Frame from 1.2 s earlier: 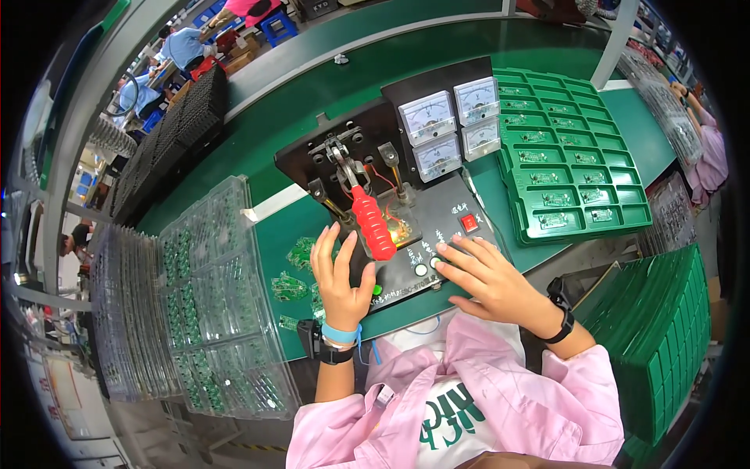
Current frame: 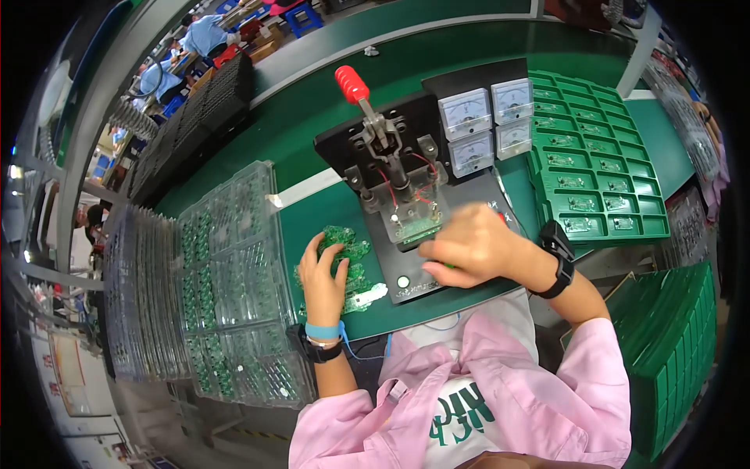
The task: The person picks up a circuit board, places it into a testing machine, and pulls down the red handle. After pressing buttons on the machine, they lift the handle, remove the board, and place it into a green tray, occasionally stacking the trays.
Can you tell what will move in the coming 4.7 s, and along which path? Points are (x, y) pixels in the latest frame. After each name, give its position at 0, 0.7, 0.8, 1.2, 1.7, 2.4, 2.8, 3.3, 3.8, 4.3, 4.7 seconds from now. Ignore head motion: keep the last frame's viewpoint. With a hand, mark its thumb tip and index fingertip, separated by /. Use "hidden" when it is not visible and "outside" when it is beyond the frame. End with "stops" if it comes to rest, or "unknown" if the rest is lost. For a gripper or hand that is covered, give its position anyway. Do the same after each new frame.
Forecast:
red toggle clamp handle: (352, 84) (352, 84) (352, 84) (352, 84) (352, 84) (352, 84) (352, 84) (395, 198) (355, 83) stops
small green circuit board: (418, 240) (477, 244) (526, 209) (584, 105) (584, 104) (584, 102) (584, 102) (584, 102) (584, 102) hidden hidden
small green circuit board: hidden (411, 228) (413, 229) (414, 223) (414, 223) (417, 226) (417, 226) (417, 226) (417, 226) (433, 231) (533, 196)
small green circuit board: hidden hidden hidden hidden hidden hidden hidden hidden hidden (341, 241) (423, 220)
left hand: (343, 262)/(337, 246) (418, 248)/(430, 227) (432, 254)/(432, 229) (456, 264)/(431, 228) (445, 275)/(434, 242) (413, 282)/(388, 244) (410, 254)/(382, 223) (414, 248)/(380, 217) (334, 259)/(320, 244) (344, 250)/(340, 239) (436, 248)/(437, 226)
right hand: (435, 256)/(412, 237) (500, 246)/(498, 237) (544, 211)/(540, 203) (587, 105)/(586, 98) (573, 113)/(578, 102) (520, 269)/(511, 241) (465, 296)/(458, 264) (440, 291)/(432, 264) (421, 249)/(406, 227) (446, 247)/(441, 238) (548, 201)/(545, 196)

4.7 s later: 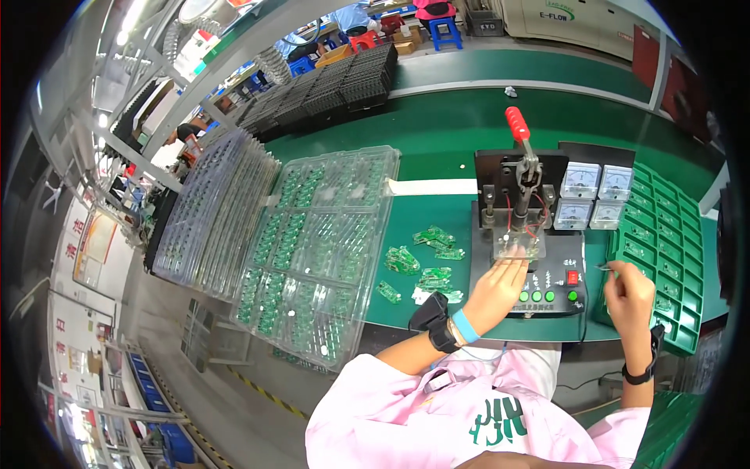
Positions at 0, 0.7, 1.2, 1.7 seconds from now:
red toggle clamp handle: (517, 124) (517, 124) (520, 125) (525, 236)
small green circuit board: (606, 267) (664, 199) stops
left hand: (516, 282)/(525, 264) (517, 294)/(513, 269) (554, 202)/(529, 142) (495, 282)/(484, 247)
right hand: (614, 278)/(614, 272) (657, 200)/(664, 191) (641, 241)/(647, 205) (551, 330)/(551, 300)

